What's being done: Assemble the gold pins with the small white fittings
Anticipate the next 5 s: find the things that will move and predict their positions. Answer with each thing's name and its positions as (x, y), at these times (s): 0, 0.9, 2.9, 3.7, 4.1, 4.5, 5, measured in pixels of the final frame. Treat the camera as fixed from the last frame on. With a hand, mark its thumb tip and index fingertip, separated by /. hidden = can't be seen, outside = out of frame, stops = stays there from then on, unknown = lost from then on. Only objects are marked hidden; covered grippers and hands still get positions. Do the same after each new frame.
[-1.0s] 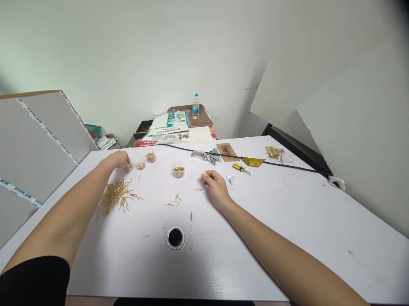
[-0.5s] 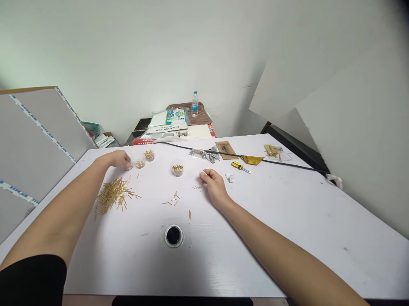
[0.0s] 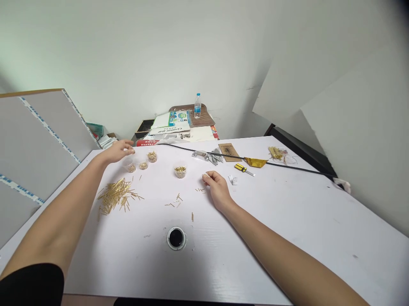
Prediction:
small white tube fitting: (207, 174) (211, 172) (208, 173) (208, 173) (208, 175) (206, 177) (188, 192)
left hand: (139, 151)/(133, 154) (204, 198)/(204, 200) (137, 167)/(128, 167) (134, 169)/(130, 169) (136, 154)/(134, 155) (174, 188)/(174, 189) (180, 196)/(179, 192)
right hand: (203, 175)/(205, 178) (207, 171)/(209, 175) (205, 173)/(206, 177) (205, 174)/(206, 177) (205, 174)/(206, 177) (202, 177)/(203, 179) (185, 196)/(183, 193)

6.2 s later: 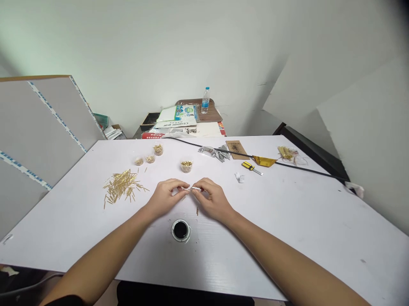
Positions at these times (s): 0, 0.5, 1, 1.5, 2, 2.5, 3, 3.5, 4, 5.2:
small white tube fitting: (196, 188) (205, 180) (199, 182) (199, 184) (195, 188) (195, 189) (193, 190) (193, 191) (200, 184) (216, 172)
thin gold pin: hidden hidden (182, 184) (184, 190) (185, 189) (187, 190) (186, 191) (186, 192) hidden hidden
left hand: (186, 191)/(188, 187) (178, 196)/(180, 201) (177, 185)/(181, 187) (180, 186)/(180, 190) (183, 187)/(184, 189) (185, 192)/(186, 193) (184, 193)/(186, 196) (184, 193)/(187, 196) unknown
right hand: (193, 189)/(191, 191) (201, 180)/(201, 182) (196, 183)/(196, 185) (197, 185)/(195, 188) (193, 189)/(191, 191) (193, 191)/(191, 193) (193, 193)/(190, 194) (192, 193)/(189, 194) (198, 185)/(197, 186) (213, 173)/(211, 175)

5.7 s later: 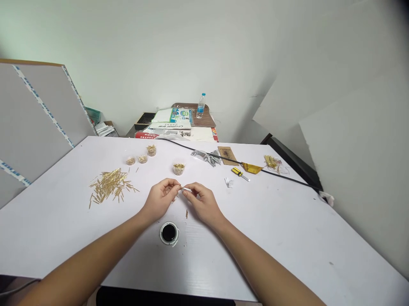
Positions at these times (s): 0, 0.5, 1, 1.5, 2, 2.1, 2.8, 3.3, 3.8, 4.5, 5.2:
left hand: (181, 188)/(179, 189) (178, 190)/(177, 192) (169, 192)/(171, 194) (162, 198)/(163, 202) (175, 193)/(177, 190) (176, 193)/(177, 193) (175, 193)/(175, 194) stops

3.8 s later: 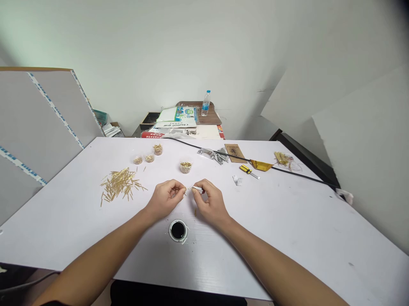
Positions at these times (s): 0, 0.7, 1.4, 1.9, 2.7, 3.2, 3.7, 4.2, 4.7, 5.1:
small white tube fitting: (197, 188) (198, 188) (196, 192) (194, 187) (214, 172) (198, 183) (193, 190) (197, 187) stops
left hand: (183, 190)/(184, 192) (183, 189)/(183, 192) (183, 192)/(184, 194) (170, 189)/(173, 191) (203, 191)/(204, 195) (185, 184)/(188, 185) (185, 190)/(187, 191) (177, 195)/(179, 199) (177, 188)/(179, 191) (181, 188)/(184, 189)
right hand: (195, 189)/(194, 193) (194, 190)/(194, 193) (194, 193)/(191, 195) (193, 188)/(191, 188) (211, 172)/(210, 173) (196, 185)/(193, 183) (189, 191)/(188, 191) (194, 187)/(193, 189) stops

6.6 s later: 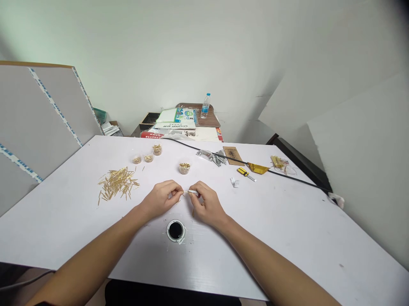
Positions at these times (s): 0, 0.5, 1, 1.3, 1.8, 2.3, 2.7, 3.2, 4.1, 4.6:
small white tube fitting: (192, 191) (205, 179) (213, 174) (213, 174) (195, 187) (197, 185) (198, 186) (197, 186) (191, 188) (193, 188)
thin gold pin: (185, 192) (157, 183) hidden hidden hidden hidden hidden hidden hidden hidden
left hand: (180, 192)/(181, 196) (156, 182)/(157, 186) (180, 188)/(183, 187) (200, 186)/(199, 188) (165, 174)/(166, 174) (162, 244)/(168, 243) (149, 204)/(153, 206) (148, 189)/(151, 191) (182, 187)/(180, 186) (184, 186)/(184, 188)
right hand: (191, 193)/(188, 195) (202, 180)/(200, 180) (209, 173)/(207, 175) (210, 173)/(207, 175) (193, 189)/(191, 188) (193, 187)/(192, 186) (194, 188)/(193, 187) (194, 187)/(193, 186) (188, 190)/(186, 190) (190, 189)/(188, 189)

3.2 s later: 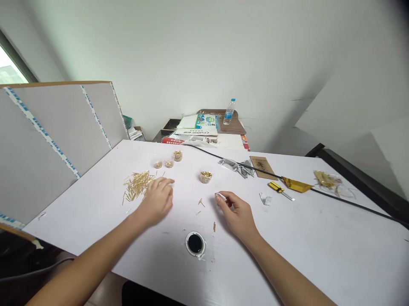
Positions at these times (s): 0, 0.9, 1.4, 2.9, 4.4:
left hand: (169, 192)/(172, 194) (205, 194)/(202, 193) (207, 193)/(207, 196) (207, 194)/(204, 195) (206, 195)/(205, 198)

